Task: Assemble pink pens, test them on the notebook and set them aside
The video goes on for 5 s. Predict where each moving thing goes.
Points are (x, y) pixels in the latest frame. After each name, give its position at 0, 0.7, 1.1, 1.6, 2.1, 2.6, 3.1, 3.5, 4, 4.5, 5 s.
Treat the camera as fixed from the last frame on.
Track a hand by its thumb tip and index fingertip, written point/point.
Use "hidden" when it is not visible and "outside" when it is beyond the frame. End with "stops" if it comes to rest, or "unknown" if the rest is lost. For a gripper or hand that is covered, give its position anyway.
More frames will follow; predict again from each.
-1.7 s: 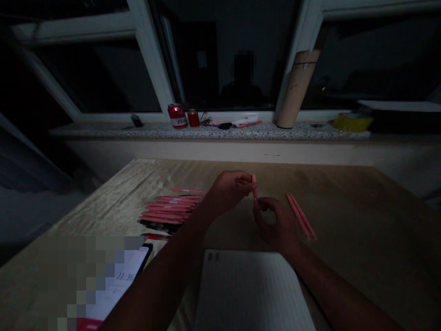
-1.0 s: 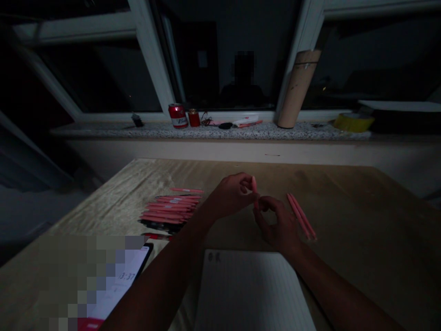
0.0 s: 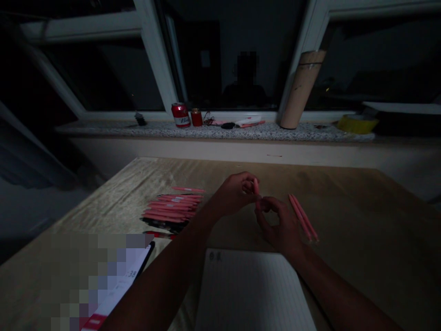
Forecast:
left hand: (263, 200)/(260, 189) (260, 199)/(260, 186) (260, 196)/(258, 183) (262, 194)/(258, 179) (263, 194)/(261, 177) (262, 193)/(256, 192) (266, 195)/(259, 197) (265, 193)/(259, 199) (263, 188)/(258, 191) (260, 187)/(258, 189) (242, 201)/(241, 204)
right hand: (261, 212)/(263, 201) (261, 213)/(261, 204) (261, 213)/(262, 210) (261, 213)/(263, 212) (261, 213)/(263, 212) (261, 213)/(263, 211) (261, 213)/(262, 211) (261, 213)/(260, 206) (258, 214)/(254, 206) (259, 215)/(253, 207) (270, 201)/(276, 200)

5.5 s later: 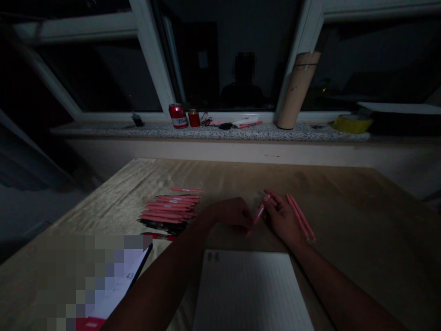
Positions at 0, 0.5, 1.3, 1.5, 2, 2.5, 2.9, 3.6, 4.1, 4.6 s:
pink pen: (258, 215) (258, 214) (257, 217) (257, 217) (260, 211) (244, 243) (252, 241) stops
left hand: (255, 229)/(250, 235) (257, 223)/(251, 229) (258, 224)/(250, 229) (257, 224)/(250, 229) (257, 220)/(254, 222) (253, 211)/(255, 209) stops
right hand: (265, 199)/(263, 193) (266, 198)/(264, 190) (267, 197)/(263, 194) (267, 198)/(262, 194) (258, 207)/(262, 216) (229, 247)/(236, 252) (231, 244)/(242, 248) (234, 242)/(243, 247) stops

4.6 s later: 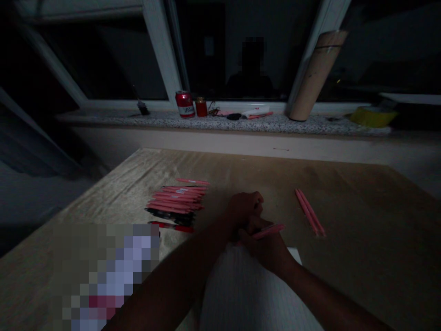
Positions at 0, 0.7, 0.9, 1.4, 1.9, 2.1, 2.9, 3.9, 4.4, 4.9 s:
pink pen: (260, 234) (261, 237) (260, 241) (262, 236) (264, 235) (262, 237) (272, 223) (273, 192) (266, 213) (318, 203)
left hand: (259, 207)/(260, 203) (259, 206)/(261, 202) (259, 206)/(261, 202) (259, 207)/(260, 202) (259, 207)/(261, 203) (259, 206)/(261, 202) (260, 201)/(261, 202) (251, 184)/(250, 188) (251, 186)/(250, 188) (252, 185)/(257, 185)
right hand: (241, 233)/(252, 240) (242, 234)/(255, 243) (241, 237)/(253, 245) (242, 233)/(254, 241) (244, 229)/(256, 238) (244, 236)/(256, 243) (252, 220)/(264, 229) (309, 184)/(285, 195) (264, 207)/(261, 205) (313, 202)/(322, 212)

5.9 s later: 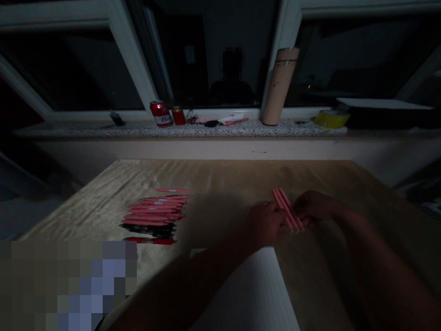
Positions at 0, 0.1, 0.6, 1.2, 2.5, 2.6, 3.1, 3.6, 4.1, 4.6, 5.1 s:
pink pen: hidden hidden hidden hidden hidden hidden hidden hidden hidden (153, 229) (165, 222)
left hand: (289, 230)/(289, 219) (291, 231)/(289, 221) (290, 229)/(289, 223) (290, 229)/(288, 224) (287, 228)/(287, 224) (287, 228)/(288, 225) (271, 222)/(269, 222) (179, 221)/(181, 220) (143, 227)/(151, 221) (149, 232)/(157, 225) (168, 224)/(174, 215)
right hand: (295, 216)/(296, 220) (296, 217)/(296, 220) (295, 219)/(295, 219) (295, 219)/(296, 220) (297, 219)/(295, 221) (295, 219)/(295, 221) (281, 207)/(289, 210) (227, 224)/(233, 229) (166, 230)/(170, 228) (150, 233)/(152, 233) (180, 222)/(186, 229)

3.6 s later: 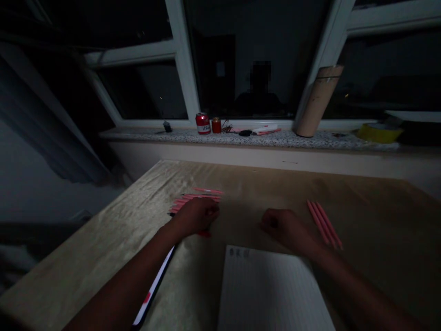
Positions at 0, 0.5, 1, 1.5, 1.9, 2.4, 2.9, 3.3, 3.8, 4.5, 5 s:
pink pen: hidden hidden (196, 218) (207, 213) (246, 209) (275, 221) stops
left hand: (219, 215)/(218, 214) (188, 215)/(193, 212) (192, 220)/(197, 216) (210, 216)/(214, 209) (237, 213)/(237, 212) (277, 207)/(274, 211) (274, 204)/(275, 212) stops
right hand: (262, 224)/(267, 230) (207, 221)/(208, 220) (197, 221)/(195, 222) (221, 216)/(224, 222) (255, 208)/(258, 215) (280, 194)/(277, 197) (274, 197)/(274, 197) (274, 198)/(273, 199) (274, 198)/(273, 197) (274, 199)/(274, 202) (274, 198)/(274, 202)

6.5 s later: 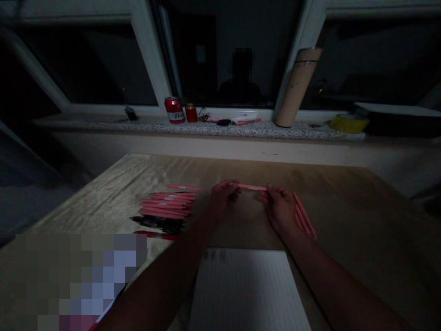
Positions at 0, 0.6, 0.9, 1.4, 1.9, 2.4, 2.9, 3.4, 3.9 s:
pink pen: (251, 188) (243, 190) stops
left hand: (237, 184)/(238, 185) (241, 184)/(244, 188) (238, 184)/(243, 187) (239, 184)/(243, 190) (239, 185)/(243, 191) (239, 185)/(243, 191) (238, 184)/(243, 194) (241, 185)/(242, 193) (241, 186)/(239, 195)
right hand: (268, 186)/(271, 189) (247, 197)/(244, 201) (247, 196)/(241, 204) stops

